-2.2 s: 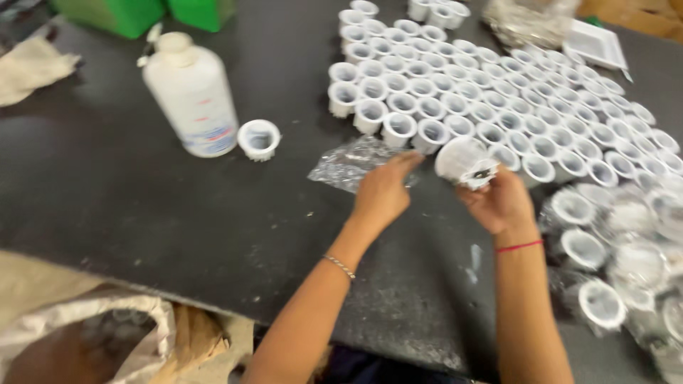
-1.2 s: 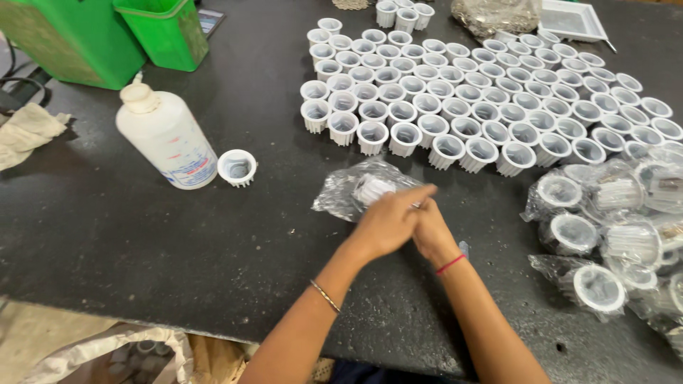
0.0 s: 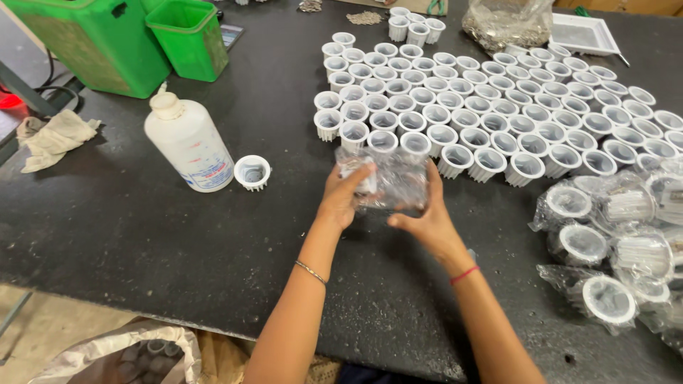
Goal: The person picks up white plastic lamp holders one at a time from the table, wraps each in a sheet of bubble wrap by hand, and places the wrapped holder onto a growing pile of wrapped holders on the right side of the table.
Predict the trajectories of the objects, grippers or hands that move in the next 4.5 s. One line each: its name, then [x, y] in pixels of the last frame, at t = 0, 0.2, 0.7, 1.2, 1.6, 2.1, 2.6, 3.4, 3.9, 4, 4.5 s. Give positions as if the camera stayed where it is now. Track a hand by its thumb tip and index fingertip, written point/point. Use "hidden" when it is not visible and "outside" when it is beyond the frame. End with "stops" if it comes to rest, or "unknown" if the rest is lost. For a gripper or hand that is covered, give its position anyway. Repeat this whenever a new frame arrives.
white ribbed plastic lamp holder: [359, 177] [388, 188] [378, 184] [385, 183] [410, 186] [424, 185] [474, 170] outside outside outside outside
clear plastic wrap bag: [384, 179] [405, 195] [379, 181] [384, 180] [408, 186] [421, 183] [470, 170] outside outside outside outside
white ribbed plastic lamp holder: [252, 173] [252, 173] [252, 173] [252, 173] [252, 173] [228, 166] [354, 166] [434, 224] [428, 224] stops
left hand: [375, 172]/[367, 161] [405, 195]/[397, 177] [392, 176]/[386, 167] [400, 178]/[389, 170] [384, 166]/[364, 158] [263, 181]/[248, 163] [338, 180]/[340, 163] [411, 235]/[423, 223] [419, 253]/[428, 220] [418, 251]/[427, 216] [417, 246]/[423, 192]
right hand: [395, 212]/[434, 156] [417, 200]/[432, 169] [386, 212]/[402, 180] [399, 202]/[411, 182] [426, 191]/[423, 182] [441, 190]/[435, 187] [493, 173]/[487, 166] outside outside outside outside

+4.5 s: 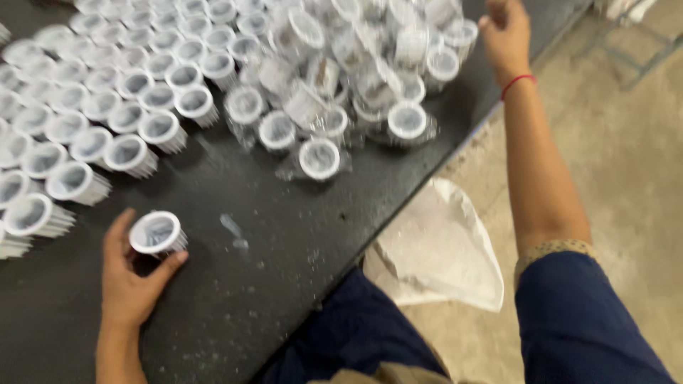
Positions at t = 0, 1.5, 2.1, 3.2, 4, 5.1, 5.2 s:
white ribbed plastic lamp holder: [158, 235] [149, 248] [164, 236] [136, 248] [136, 248] [136, 248] [143, 247]
clear plastic wrap bag: hidden hidden [422, 258] [37, 261] [41, 249] [20, 274] outside
left hand: [185, 255]/[133, 211] [182, 260]/[127, 230] [190, 245]/[123, 215] outside outside/[11, 292] [27, 281]/outside [11, 290]/outside
right hand: [480, 17]/[485, 3] [423, 283]/[420, 262] [444, 249]/[435, 251] [101, 178]/[103, 175] [96, 241]/[59, 180] [130, 245]/[123, 231] [161, 250]/[154, 230]

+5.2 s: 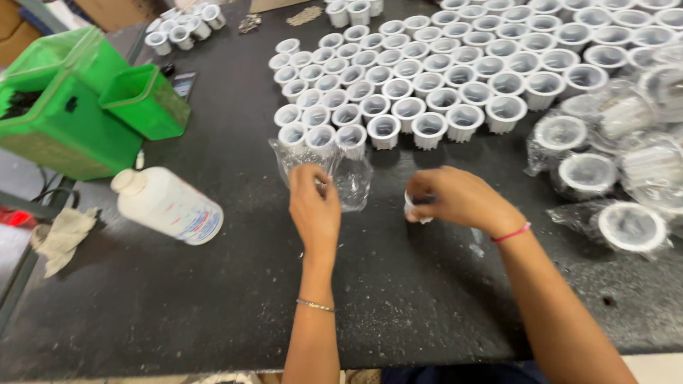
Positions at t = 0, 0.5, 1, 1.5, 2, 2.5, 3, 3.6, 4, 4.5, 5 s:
white ribbed plastic lamp holder: [418, 207] [386, 182] [368, 186] [362, 185] [333, 190] [368, 195] [352, 191] [351, 190] [362, 193] [460, 130] outside
clear plastic wrap bag: [326, 174] [332, 178] [355, 192] [372, 189] [346, 177] [370, 188] [345, 182] [346, 184] [350, 187] [447, 122] outside
left hand: [328, 182]/[324, 177] [345, 187]/[351, 157] [414, 216]/[432, 181] [349, 176]/[342, 159] [331, 174]/[323, 161] [378, 198]/[370, 173] [349, 175]/[345, 161] [339, 170]/[346, 167] [323, 172]/[347, 170] [318, 167]/[326, 156] [388, 192]/[386, 185]
right hand: [412, 214]/[414, 195] [401, 185]/[394, 182] [387, 180]/[381, 183] [390, 182]/[376, 177] [399, 172]/[411, 127] [394, 174]/[391, 164] [376, 193]/[363, 174] [355, 219]/[361, 179] [362, 215]/[359, 192] [449, 152]/[455, 133] outside

